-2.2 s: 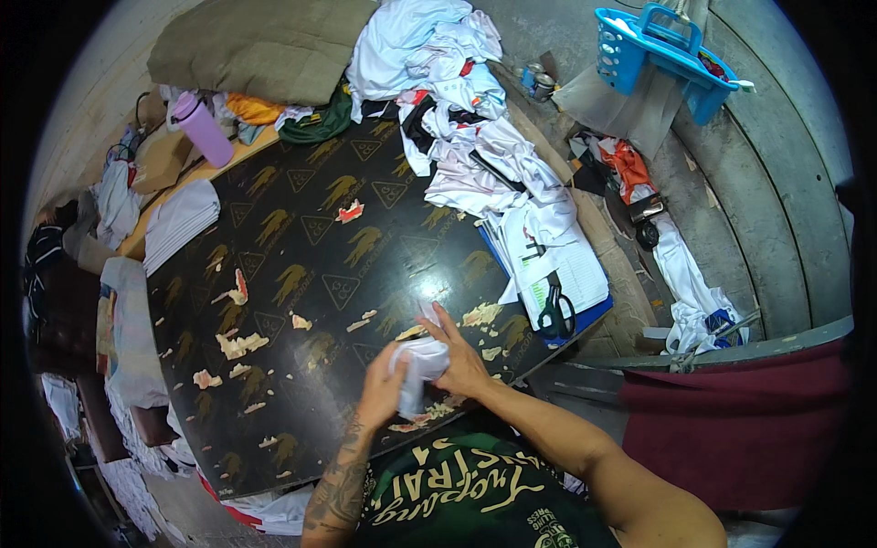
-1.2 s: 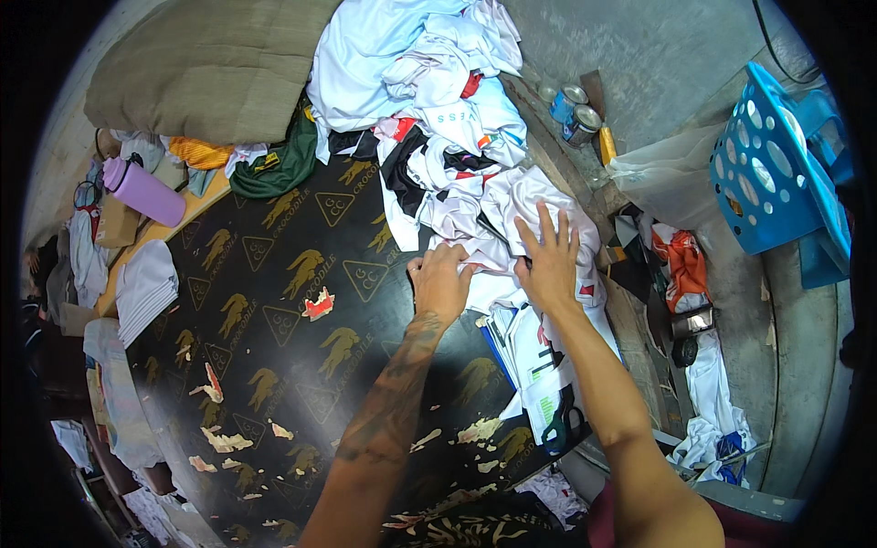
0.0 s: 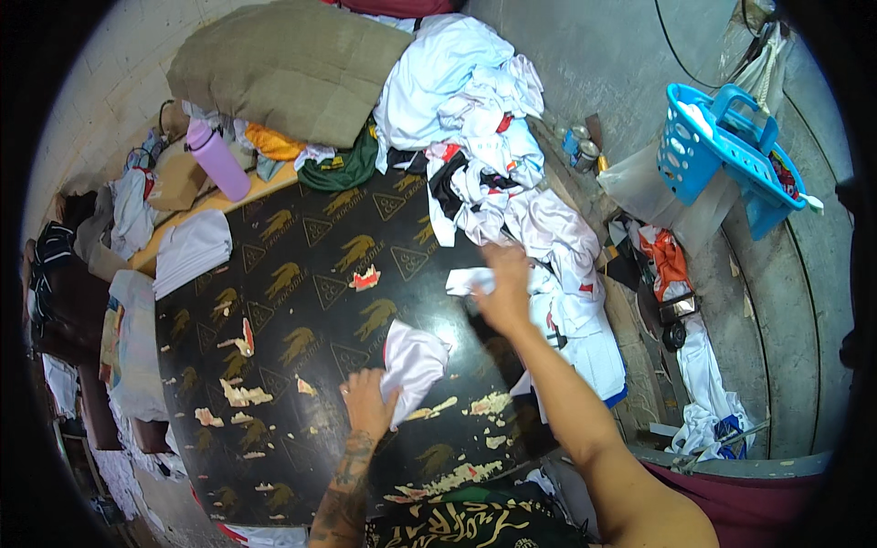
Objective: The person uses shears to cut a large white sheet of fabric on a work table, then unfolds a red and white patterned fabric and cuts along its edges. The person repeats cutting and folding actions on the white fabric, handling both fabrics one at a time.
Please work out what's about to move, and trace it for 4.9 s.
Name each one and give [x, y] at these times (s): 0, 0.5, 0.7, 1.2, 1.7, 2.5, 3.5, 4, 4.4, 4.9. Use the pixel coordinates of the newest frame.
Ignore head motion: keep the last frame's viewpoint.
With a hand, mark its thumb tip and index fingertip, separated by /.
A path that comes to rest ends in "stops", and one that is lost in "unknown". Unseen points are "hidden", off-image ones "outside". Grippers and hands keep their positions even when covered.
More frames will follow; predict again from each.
red and white fabric offcut: [414, 364] [409, 379] [393, 367] [387, 358] [478, 238] [470, 202] [306, 382] [322, 384] [506, 238] [490, 230]
crumpled white fabric scrap: [551, 230] [525, 228] [490, 260] [496, 280] stops
black smartphone: hidden hidden [533, 237] [523, 239] [578, 301] hidden [584, 304] stops
left hand: [395, 389]/[380, 368] [401, 403]/[383, 394] [388, 390]/[371, 381] [388, 375]/[370, 354] [467, 254]/[446, 234] [421, 194]/[430, 203] [220, 431]/[225, 421] [345, 429]/[339, 415] [335, 383]/[312, 360] [348, 383]/[317, 360]
right hand: [471, 293]/[486, 252] [533, 245]/[550, 236] [493, 290]/[502, 268] [531, 266]/[548, 237] [566, 324]/[597, 307] [523, 240]/[527, 209] [438, 295]/[445, 274] [355, 416]/[338, 384] [510, 232]/[531, 207] [494, 157]/[506, 157]

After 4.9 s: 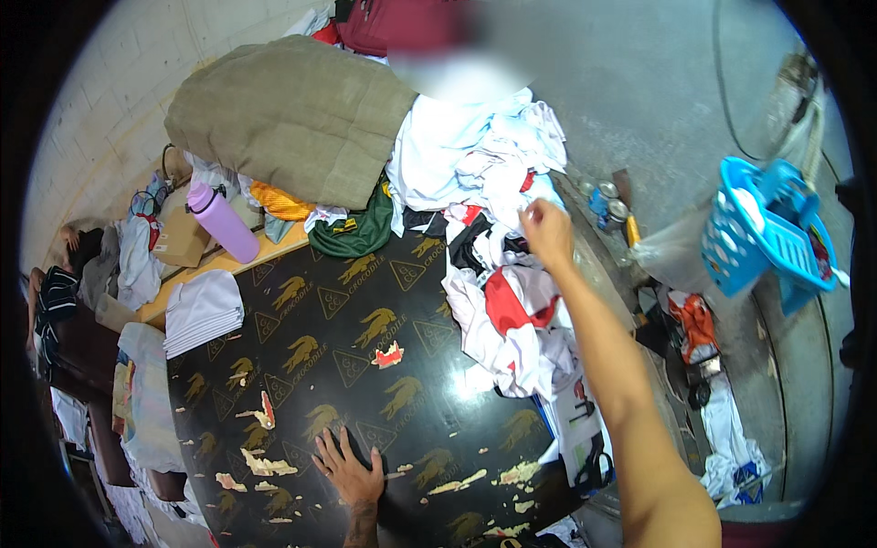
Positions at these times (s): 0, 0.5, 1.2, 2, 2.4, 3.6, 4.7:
red and white TRESTON jersey fabric: hidden [431, 273] [231, 543] [333, 513] [294, 500] [320, 510] [320, 510]
crumpled white fabric scrap: [510, 351] [510, 351] [510, 351] [510, 351] [510, 351] [510, 351] [577, 346]
left hand: [373, 453]/[340, 430] [353, 445]/[329, 425] [144, 511]/[124, 492] outside [278, 513]/[262, 498] [593, 413]/[590, 363] [522, 386]/[505, 325]
right hand: [518, 219]/[529, 218] [401, 394]/[395, 388] [371, 467]/[337, 437] outside/[475, 528] outside/[346, 545] [648, 394]/[645, 393] [610, 352]/[625, 313]

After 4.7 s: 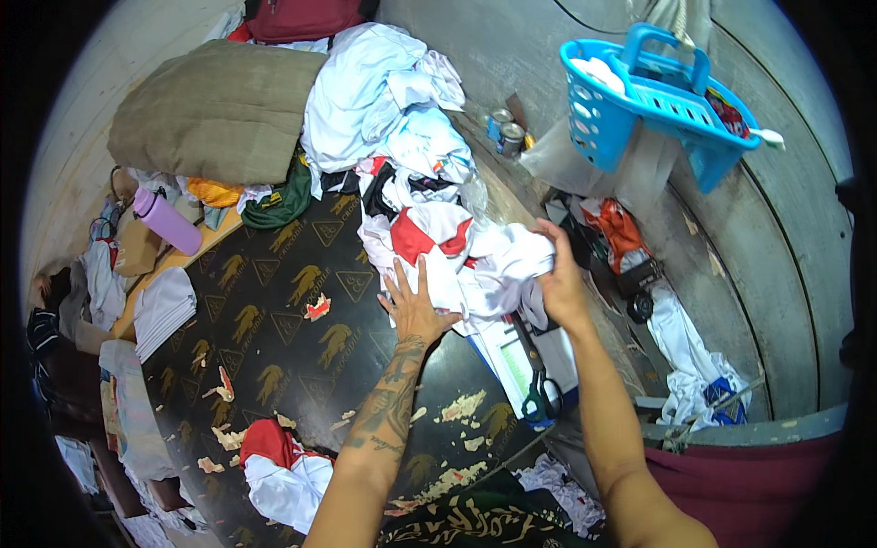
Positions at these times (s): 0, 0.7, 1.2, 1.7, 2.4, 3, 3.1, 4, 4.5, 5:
crumpled white fabric scrap: [496, 271] [479, 233] stops
white fabric panel with red trim: [432, 85] [432, 85] [427, 87] [384, 99] [387, 383] [389, 371] [377, 365] [379, 400] [396, 411] [396, 411]
left hand: [456, 323]/[425, 263] [360, 323]/[347, 306] [275, 502]/[257, 502] [286, 371]/[271, 355] [288, 458]/[276, 455] [346, 375]/[335, 357] [331, 369]/[318, 356] [337, 437]/[315, 417] [418, 476]/[407, 456] [453, 472]/[438, 454]
right hand: [526, 271]/[534, 229] [489, 225]/[489, 199] [437, 67]/[445, 67] [404, 89]/[392, 74] [447, 360]/[447, 345] [389, 324]/[384, 312] [390, 292]/[388, 270] [434, 437]/[426, 410] [461, 385]/[464, 371] [458, 380]/[461, 372]

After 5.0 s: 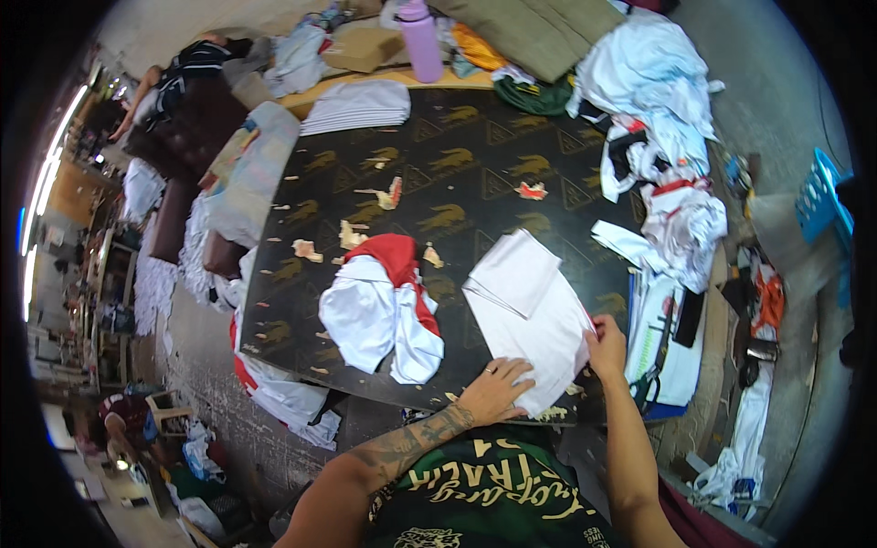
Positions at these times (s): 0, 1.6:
white fabric panel with red trim: [529, 318] [456, 108]
left hand: [529, 403]/[533, 378] [357, 295]/[342, 272]
right hand: [587, 333]/[593, 328] [574, 314]/[602, 297]

